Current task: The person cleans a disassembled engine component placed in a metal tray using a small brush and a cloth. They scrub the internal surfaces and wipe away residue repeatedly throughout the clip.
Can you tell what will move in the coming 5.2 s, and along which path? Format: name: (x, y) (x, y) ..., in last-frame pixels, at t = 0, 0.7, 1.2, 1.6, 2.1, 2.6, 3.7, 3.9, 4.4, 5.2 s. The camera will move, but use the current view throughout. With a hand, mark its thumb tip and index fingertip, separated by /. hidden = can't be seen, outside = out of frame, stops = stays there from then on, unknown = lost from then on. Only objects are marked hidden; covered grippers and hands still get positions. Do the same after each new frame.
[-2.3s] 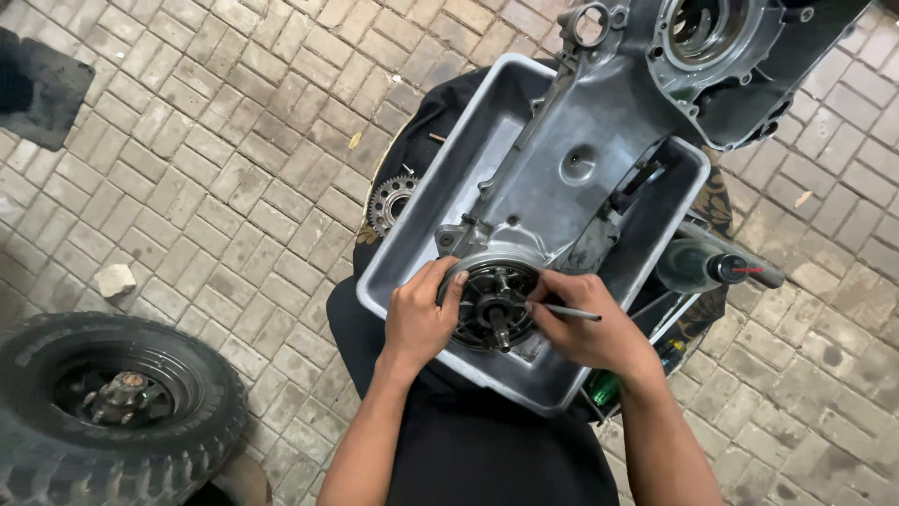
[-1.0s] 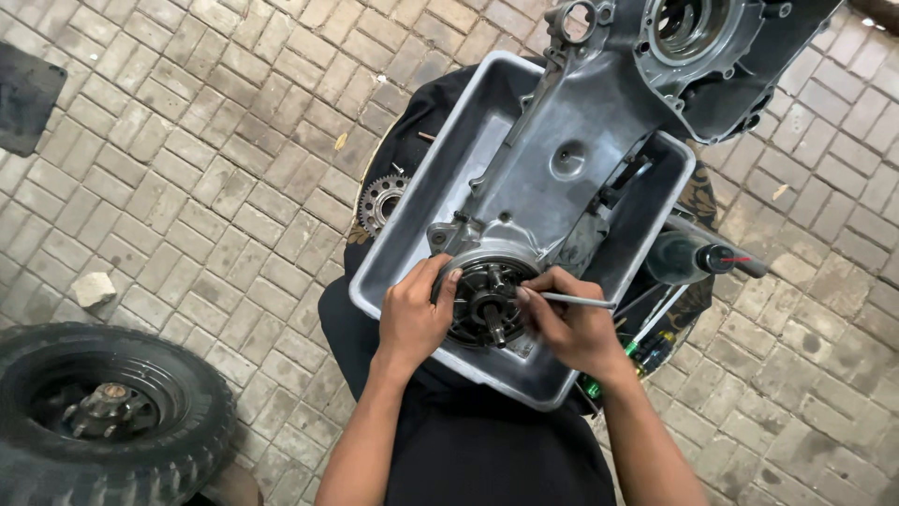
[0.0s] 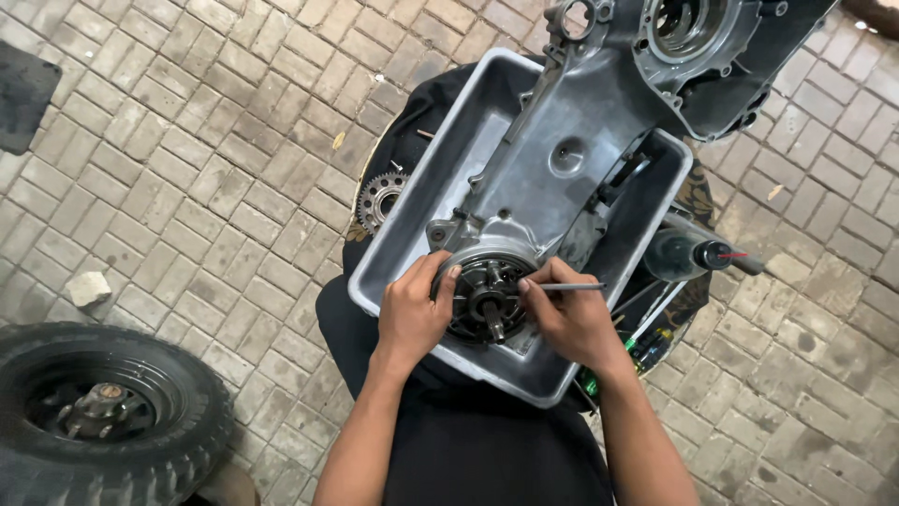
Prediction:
gray cloth: (584, 236) (584, 236) (584, 236) (584, 236) (584, 236) (584, 236) (584, 236) (584, 236) (574, 226) (519, 298)
right hand: (517, 281)/(517, 290) (524, 278)/(522, 284) (516, 278)/(516, 288) (510, 287)/(508, 295) (516, 288)/(511, 286) (522, 287)/(514, 281) (604, 343)/(601, 330) (609, 298)/(609, 290) (570, 246)/(572, 253) (517, 323)/(509, 281)

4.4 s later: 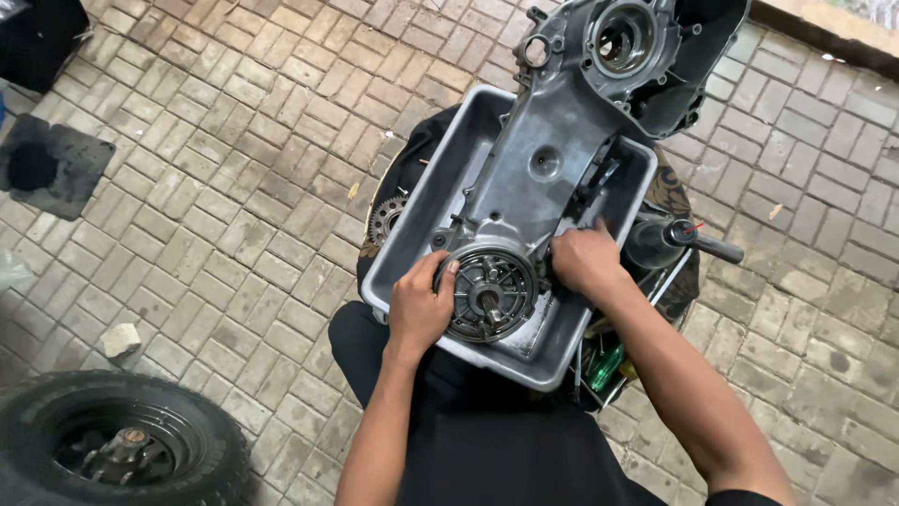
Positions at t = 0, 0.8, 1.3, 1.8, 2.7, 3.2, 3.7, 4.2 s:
gray cloth: (565, 236) (514, 292) (567, 277) (521, 320) (546, 324) (548, 310) (521, 340) (523, 336)
left hand: (453, 264)/(450, 256) (453, 263)/(452, 255) (453, 265)/(448, 255) (496, 303)/(497, 305) (530, 345)/(530, 343) (528, 350)/(532, 331) (503, 325)/(505, 330) (507, 330)/(509, 321)
right hand: (562, 254)/(565, 261) (514, 315)/(504, 277) (547, 294)/(544, 268) (535, 327)/(535, 315) (543, 325)/(553, 305) (558, 309)/(548, 293) (501, 358)/(516, 318) (530, 341)/(527, 330)

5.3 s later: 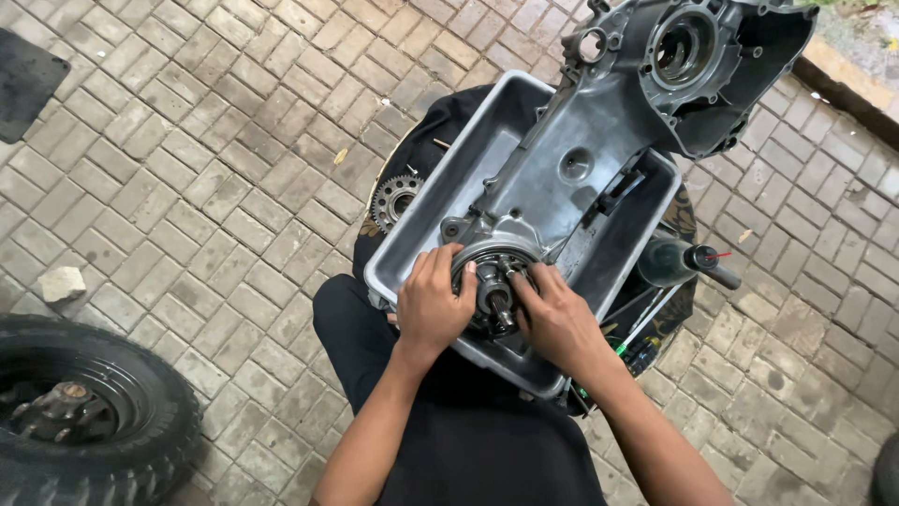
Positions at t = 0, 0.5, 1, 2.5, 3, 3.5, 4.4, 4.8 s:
gray cloth: (523, 285) (519, 288) (520, 287) (542, 310) (528, 327) (532, 347) (542, 342) (575, 363)
left hand: (473, 266)/(462, 250) (471, 267)/(461, 252) (469, 266)/(460, 254) (470, 270)/(464, 253) (496, 311)/(505, 306) (499, 349)/(496, 345) (524, 357)/(522, 345) (508, 328)/(492, 325)
right hand: (519, 307)/(514, 283) (513, 287)/(510, 282) (513, 280)/(515, 281) (544, 310)/(529, 298) (548, 348)/(540, 318) (570, 353)/(572, 325) (603, 329)/(593, 319) (640, 331)/(629, 314)

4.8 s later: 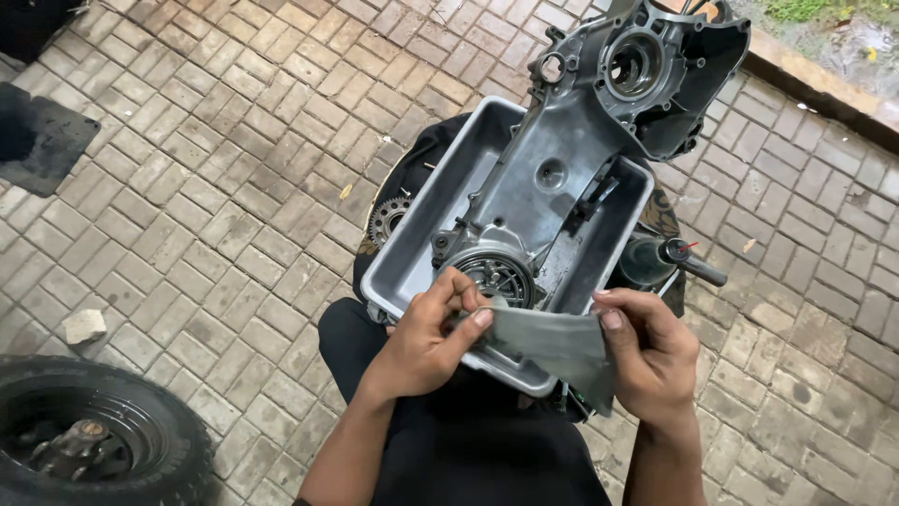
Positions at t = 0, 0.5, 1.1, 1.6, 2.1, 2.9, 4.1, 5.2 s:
gray cloth: (551, 346) (537, 341) (537, 334) (533, 318) (524, 314) (531, 326) (535, 304) (512, 298)
left hand: (485, 314)/(471, 313) (515, 360)/(525, 328) (524, 321)/(545, 315) (516, 323)/(523, 310) (510, 332)/(520, 318) (521, 375)/(529, 337) (459, 285)/(459, 271) (473, 282)/(461, 249)
right hand: (611, 313)/(601, 299) (569, 346)/(559, 346) (512, 342)/(504, 339) (520, 337)/(521, 313) (541, 329)/(561, 310) (543, 335)/(521, 317) (525, 298)/(527, 294) (510, 308)/(508, 291)

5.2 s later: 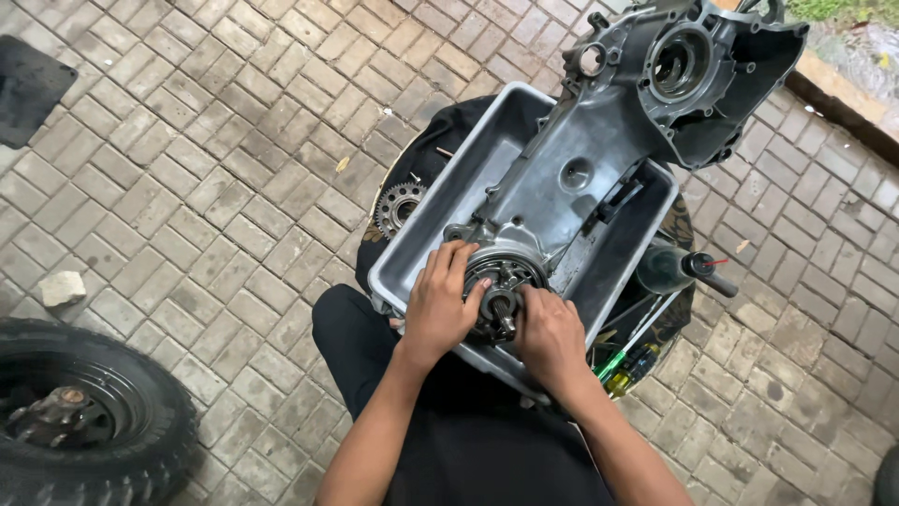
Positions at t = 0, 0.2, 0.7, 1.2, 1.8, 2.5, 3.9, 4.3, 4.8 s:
gray cloth: (524, 299) (545, 317) (525, 301) (523, 299) (528, 309) (525, 309) (540, 346) (564, 314) (538, 301)
left hand: (488, 283)/(478, 248) (488, 282)/(477, 248) (489, 280)/(478, 246) (489, 281)/(478, 246) (488, 280)/(478, 246) (489, 280)/(479, 246) (527, 344)/(529, 335) (482, 290)/(484, 278) (487, 277)/(471, 246)
right hand: (521, 309)/(520, 291) (542, 325)/(535, 311) (520, 318)/(521, 293) (519, 316)/(523, 290) (523, 321)/(525, 299) (522, 319)/(529, 298) (529, 349)/(525, 336) (549, 307)/(553, 300) (529, 301)/(539, 298)

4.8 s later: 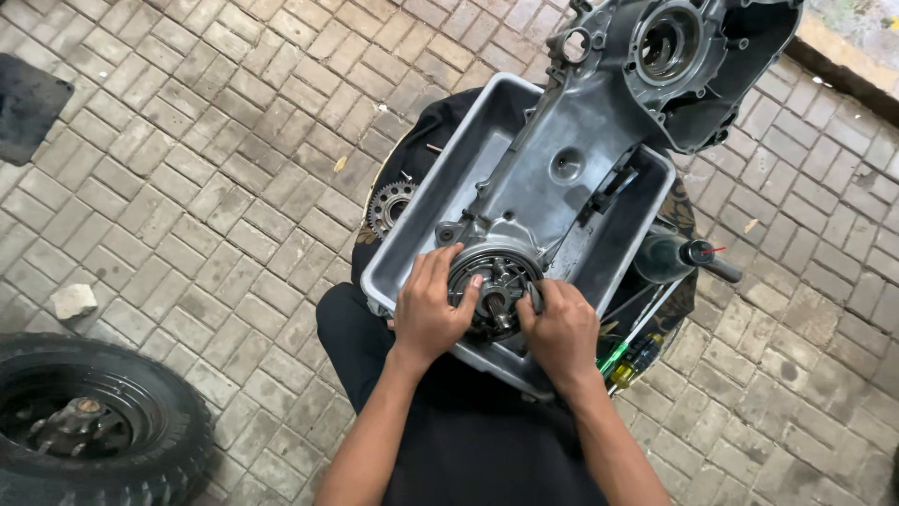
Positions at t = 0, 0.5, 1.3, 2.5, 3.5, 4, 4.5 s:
gray cloth: (535, 297) (536, 295) (533, 288) (530, 293) (553, 311) (531, 332) (528, 328)
left hand: (480, 275)/(461, 244) (477, 277)/(460, 247) (476, 276)/(462, 249) (474, 274)/(460, 250) (461, 272)/(461, 252) stops
right hand: (526, 297)/(536, 293) (527, 293)/(532, 286) (526, 289)/(531, 276) (529, 294)/(524, 279) (552, 321)/(550, 305) (515, 342)/(517, 336) (524, 334)/(519, 333)

